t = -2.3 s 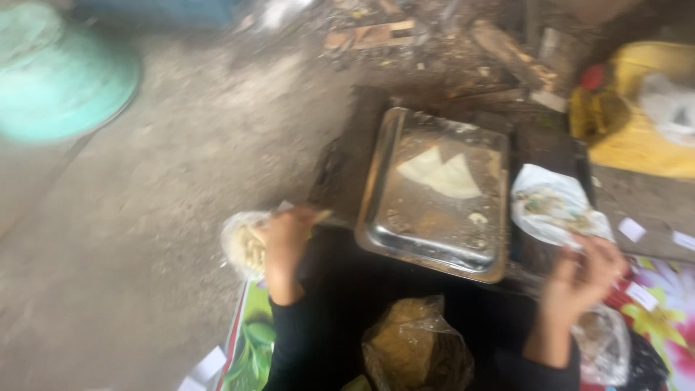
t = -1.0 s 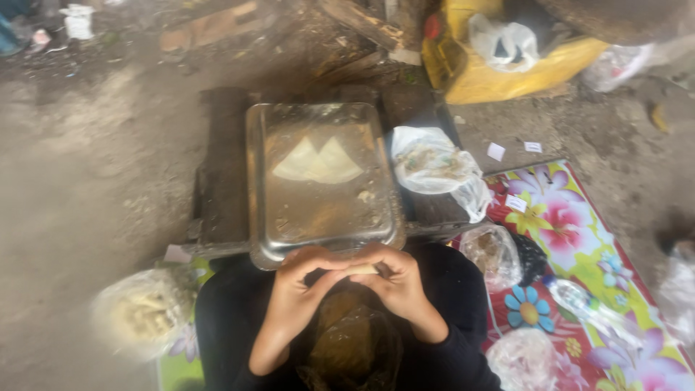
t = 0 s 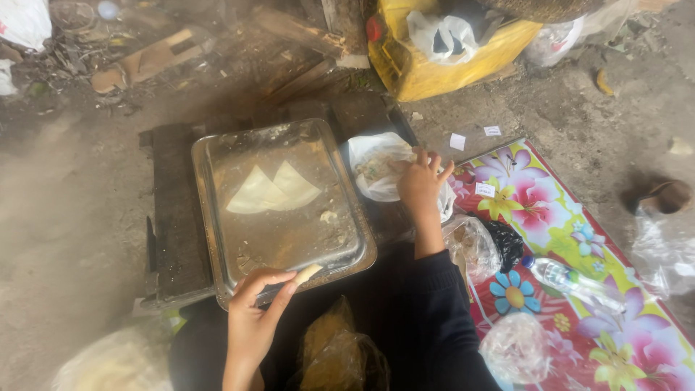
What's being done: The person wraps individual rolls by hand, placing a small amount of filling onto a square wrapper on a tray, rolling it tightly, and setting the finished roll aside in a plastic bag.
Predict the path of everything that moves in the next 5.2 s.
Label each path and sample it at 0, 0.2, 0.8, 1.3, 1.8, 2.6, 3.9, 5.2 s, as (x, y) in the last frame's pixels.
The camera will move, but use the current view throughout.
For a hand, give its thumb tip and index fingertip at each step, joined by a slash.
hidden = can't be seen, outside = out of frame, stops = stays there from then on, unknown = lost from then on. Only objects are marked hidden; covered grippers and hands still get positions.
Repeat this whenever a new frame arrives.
small pale spring roll: (306, 275) (308, 273) (303, 271) (291, 268) (293, 272) (303, 281) (292, 268) (92, 384)
left hand: (293, 287)/(291, 274) (297, 283)/(295, 272) (291, 281)/(289, 271) (283, 283)/(276, 274) (284, 287)/(280, 279) (291, 295)/(291, 284) (283, 284)/(283, 277) (83, 388)/(86, 378)
right hand: (406, 172)/(395, 164) (404, 183)/(383, 171) (363, 235)/(339, 221) (350, 259)/(324, 251) (322, 282)/(297, 280) (331, 276)/(314, 281) (329, 276)/(314, 274) (372, 229)/(353, 220)

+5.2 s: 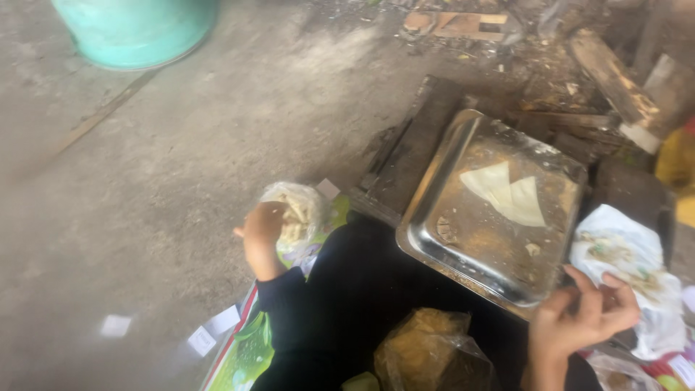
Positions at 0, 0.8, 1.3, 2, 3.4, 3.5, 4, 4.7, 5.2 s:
pale triangular pastry wrapper: (489, 185) (489, 185) (474, 202) (490, 271) (477, 258) stops
long metal spoon: hidden outside outside outside outside outside outside outside (544, 303)
left hand: (281, 210)/(283, 205) (471, 196)/(480, 183) (455, 224)/(457, 221) (457, 289)/(467, 279) (436, 256)/(440, 249) (437, 257)/(442, 249) (440, 258)/(448, 248) (447, 268)/(460, 246) (451, 257)/(455, 251)
right hand: (573, 300)/(567, 277) outside outside outside outside outside outside outside (549, 327)/(544, 320)

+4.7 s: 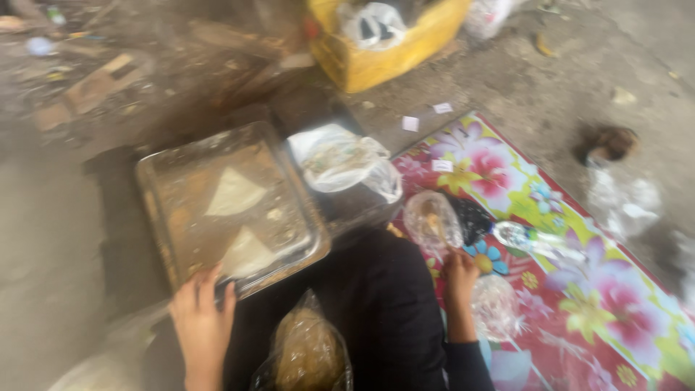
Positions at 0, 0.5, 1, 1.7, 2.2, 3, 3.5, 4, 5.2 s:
pale triangular pastry wrapper: (245, 254) (245, 254) (247, 245) (243, 249) (248, 246) (245, 243) (247, 243) (244, 240) (240, 235)
long metal spoon: (442, 239) (308, 231) (273, 242) (295, 232) (439, 232) (434, 243) stops
left hand: (231, 286)/(216, 265) (226, 276)/(222, 269) (218, 277)/(211, 271) (231, 274)/(229, 261) (245, 276)/(246, 257) (243, 273)/(242, 255) (245, 268)/(240, 254) (242, 261)/(240, 254) (236, 244)/(235, 239)
right hand: (456, 252)/(448, 249) (336, 237)/(330, 236) (291, 255)/(291, 247) (320, 245)/(315, 243) (447, 235)/(455, 239) (268, 266)/(260, 246) (262, 262)/(249, 243) (257, 255)/(246, 243) (246, 242)/(245, 237)

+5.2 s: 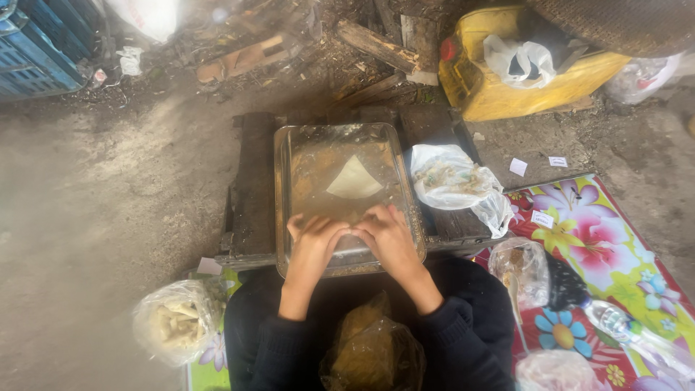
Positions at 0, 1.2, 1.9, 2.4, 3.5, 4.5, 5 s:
pale triangular pastry wrapper: (350, 226) (349, 221) (347, 220) (345, 214) (347, 204) (326, 218) (179, 300)
left hand: (347, 234)/(347, 228) (344, 228)/(347, 224) (345, 225)/(344, 221) (345, 223)/(344, 219) (344, 220)/(345, 210) (316, 232)/(327, 230) (189, 296)/(173, 293)
right hand: (355, 234)/(355, 229) (355, 224)/(354, 220) (353, 224)/(353, 218) (354, 219)/(352, 214) (355, 214)/(352, 206) (384, 224)/(366, 220) (468, 207)/(462, 194)

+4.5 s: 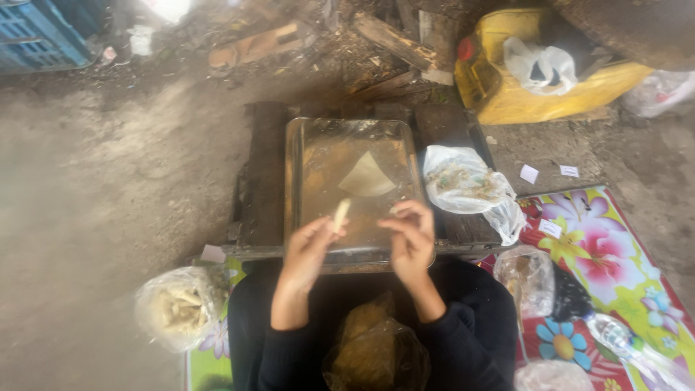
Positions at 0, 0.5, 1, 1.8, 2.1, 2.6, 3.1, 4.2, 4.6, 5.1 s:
pale triangular pastry wrapper: (341, 214) (186, 282) hidden hidden hidden hidden hidden hidden hidden hidden
pale triangular pastry wrapper: (367, 177) (367, 177) (367, 177) (381, 220) (379, 230) (375, 230) (375, 230) (377, 233) (361, 231) (350, 232)
long metal spoon: (518, 299) (518, 299) (518, 299) (518, 299) (518, 299) (518, 299) (518, 299) (518, 299) (518, 299) (541, 317)
left hand: (330, 227)/(341, 227) (196, 279)/(181, 275) (348, 213)/(350, 203) (358, 237)/(356, 225) (345, 240)/(348, 232) (330, 235)/(331, 224) (336, 238)/(335, 225) (367, 256)/(368, 231) (360, 249)/(360, 230) (355, 234)/(355, 224)
right hand: (400, 226)/(383, 220) (487, 216)/(483, 202) (525, 217)/(524, 213) (504, 210)/(502, 203) (488, 212)/(482, 203) (437, 241)/(414, 234) (442, 243)/(418, 234) (404, 234)/(392, 214) (402, 237)/(395, 224) (568, 338)/(564, 326)

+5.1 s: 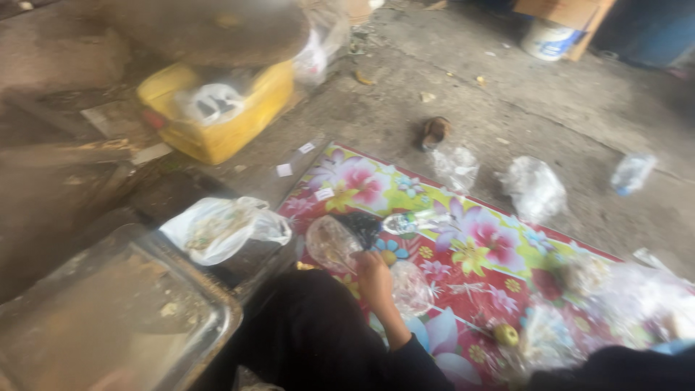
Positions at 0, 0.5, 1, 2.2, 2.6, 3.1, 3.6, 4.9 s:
pale triangular pastry wrapper: (157, 359) (157, 359) (157, 359) (157, 359) (157, 359) (157, 359) (157, 359) (159, 324)
long metal spoon: (343, 262) (341, 260) (339, 258) (344, 220) (343, 227) (335, 229) (338, 233) (157, 326)
left hand: (139, 362)/(131, 353) outside outside outside/(98, 382) outside/(113, 384) outside/(120, 383) (133, 387)/(123, 377) (125, 374)/(121, 375)
right hand: (360, 262)/(353, 256) (382, 335)/(372, 329) (350, 268)/(352, 259) (353, 225)/(351, 224) (343, 220)/(345, 222) (341, 222)/(342, 224) (348, 230)/(348, 232) (194, 314)/(184, 312)

